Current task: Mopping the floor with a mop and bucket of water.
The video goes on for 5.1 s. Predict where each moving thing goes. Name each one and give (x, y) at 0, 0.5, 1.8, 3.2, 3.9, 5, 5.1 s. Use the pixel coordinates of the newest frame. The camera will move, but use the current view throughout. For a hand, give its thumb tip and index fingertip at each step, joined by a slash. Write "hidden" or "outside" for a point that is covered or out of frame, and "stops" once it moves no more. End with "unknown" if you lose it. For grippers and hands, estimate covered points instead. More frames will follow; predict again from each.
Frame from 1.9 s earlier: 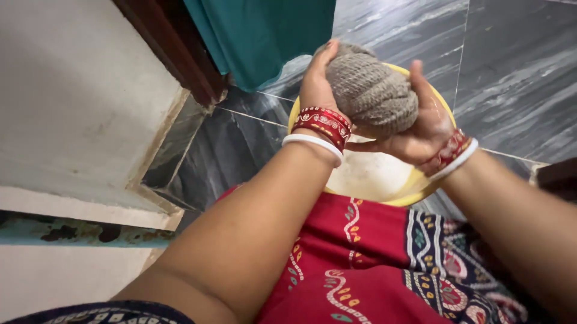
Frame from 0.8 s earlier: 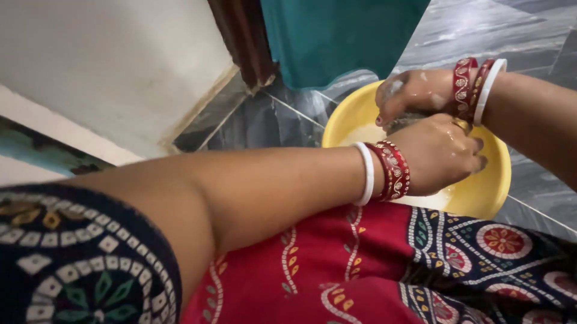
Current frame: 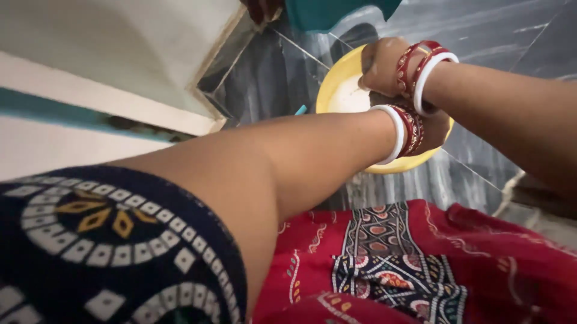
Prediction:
gray floor cloth: (383, 97) (485, 60) hidden hidden hidden outside outside
teal squeegee mop with black grip: (45, 110) (45, 110) (45, 110) (45, 110) outside outside outside
left hand: (442, 134)/(442, 129) outside unknown
right hand: (364, 85)/(370, 73) (412, 10)/outside unknown

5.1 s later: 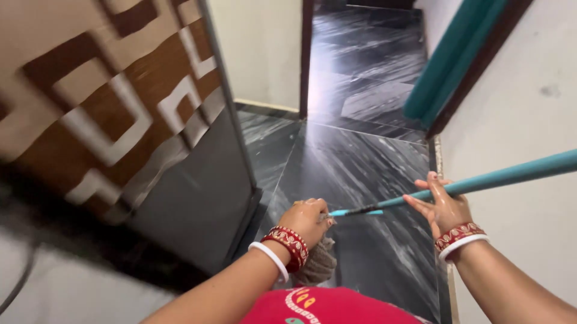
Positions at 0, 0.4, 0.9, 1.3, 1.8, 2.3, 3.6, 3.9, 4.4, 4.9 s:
gray floor cloth: (317, 259) (332, 174) (346, 144) (352, 122) (365, 105) (350, 111) (349, 72) (354, 109) (335, 147) (289, 104)
teal squeegee mop with black grip: (433, 193) (398, 190) (371, 184) (371, 184) (372, 184) (372, 184) (372, 184) (372, 184) (372, 199) (337, 91)
left hand: (332, 220)/(325, 214) (342, 140)/(337, 137) (359, 114)/(357, 112) (339, 64)/(334, 66) (310, 100)/(307, 96) (346, 84)/(348, 77) (275, 36)/(274, 37) (287, 117)/(286, 118) (285, 178)/(281, 172) (281, 151)/(276, 149)
right hand: (435, 178)/(431, 184) (394, 203)/(387, 192) (373, 171)/(370, 158) (357, 113)/(367, 113) (408, 37)/(407, 34) (354, 59)/(352, 58) (448, 36)/(444, 39) (449, 120)/(446, 122) (384, 239)/(389, 238) (343, 123)/(345, 119)

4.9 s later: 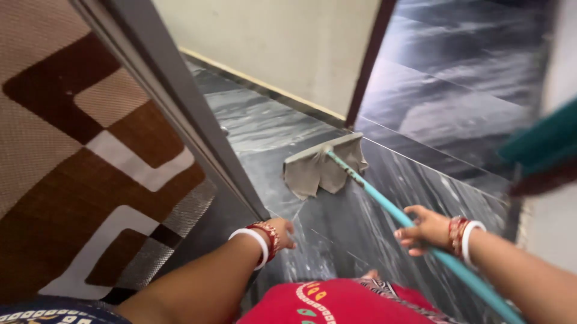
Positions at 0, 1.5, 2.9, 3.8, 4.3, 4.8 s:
gray floor cloth: (325, 164) (217, 30) outside outside outside outside
teal squeegee mop with black grip: (406, 221) outside outside outside outside outside
left hand: (295, 247)/(290, 233) outside outside outside outside outside
right hand: (399, 237)/(404, 218) outside outside outside outside outside

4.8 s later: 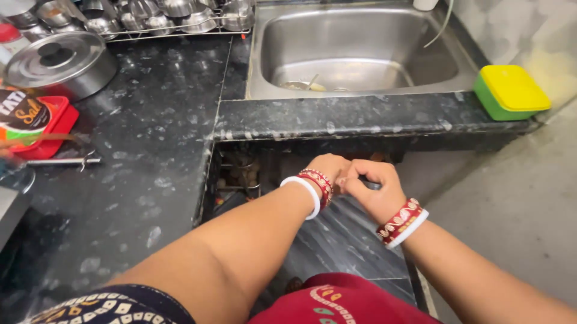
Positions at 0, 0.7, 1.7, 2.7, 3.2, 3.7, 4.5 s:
gray floor cloth: (307, 208) (313, 306) outside outside outside outside outside
teal squeegee mop with black grip: (353, 178) (383, 320) outside outside outside outside outside
left hand: (351, 182)/(346, 180) outside/(419, 319) outside outside/(406, 320) outside outside outside
right hand: (343, 182)/(350, 190) outside outside outside outside outside unknown

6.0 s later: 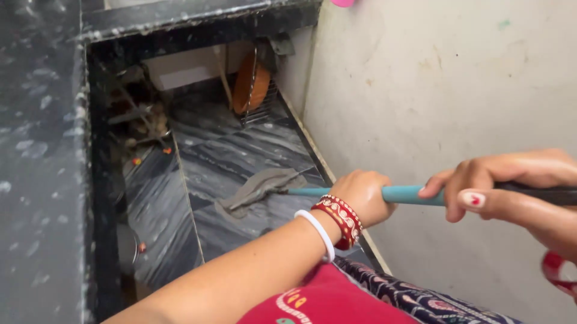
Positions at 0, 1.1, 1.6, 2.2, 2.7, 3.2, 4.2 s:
gray floor cloth: (260, 191) (205, 100) (262, 191) (217, 106) (241, 103) (157, 108) (250, 200)
teal squeegee mop with black grip: (352, 193) (250, 116) (331, 199) (277, 92) (295, 68) (206, 92) (305, 176)
left hand: (388, 199)/(383, 200) (264, 139)/(265, 131) (349, 204)/(347, 199) (305, 104)/(303, 105) (316, 69)/(312, 73) (233, 106)/(227, 105) (317, 176)/(313, 177)
right hand: (459, 196)/(478, 209) (270, 125)/(281, 128) (422, 215)/(431, 224) (335, 62)/(338, 68) outside (249, 69)/(250, 63) (393, 160)/(401, 157)

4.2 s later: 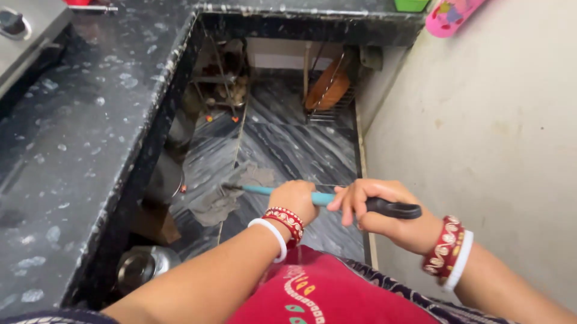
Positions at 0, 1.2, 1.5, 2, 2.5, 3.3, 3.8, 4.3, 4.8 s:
gray floor cloth: (230, 193) (248, 318) (310, 320) (281, 145) (280, 146) outside (342, 135) (343, 169) outside
teal squeegee mop with black grip: (288, 194) outside outside (306, 179) (304, 184) outside (358, 168) (373, 212) outside
left hand: (314, 200)/(310, 199) (382, 312)/(371, 308) (420, 320)/(412, 313) (307, 196)/(312, 187) (305, 207)/(311, 194) outside (351, 185)/(356, 180) (372, 230)/(373, 221) outside
right hand: (358, 218)/(365, 219) outside outside (325, 225)/(330, 221) (322, 233)/(327, 232) outside (374, 207)/(378, 206) (406, 279)/(411, 277) unknown

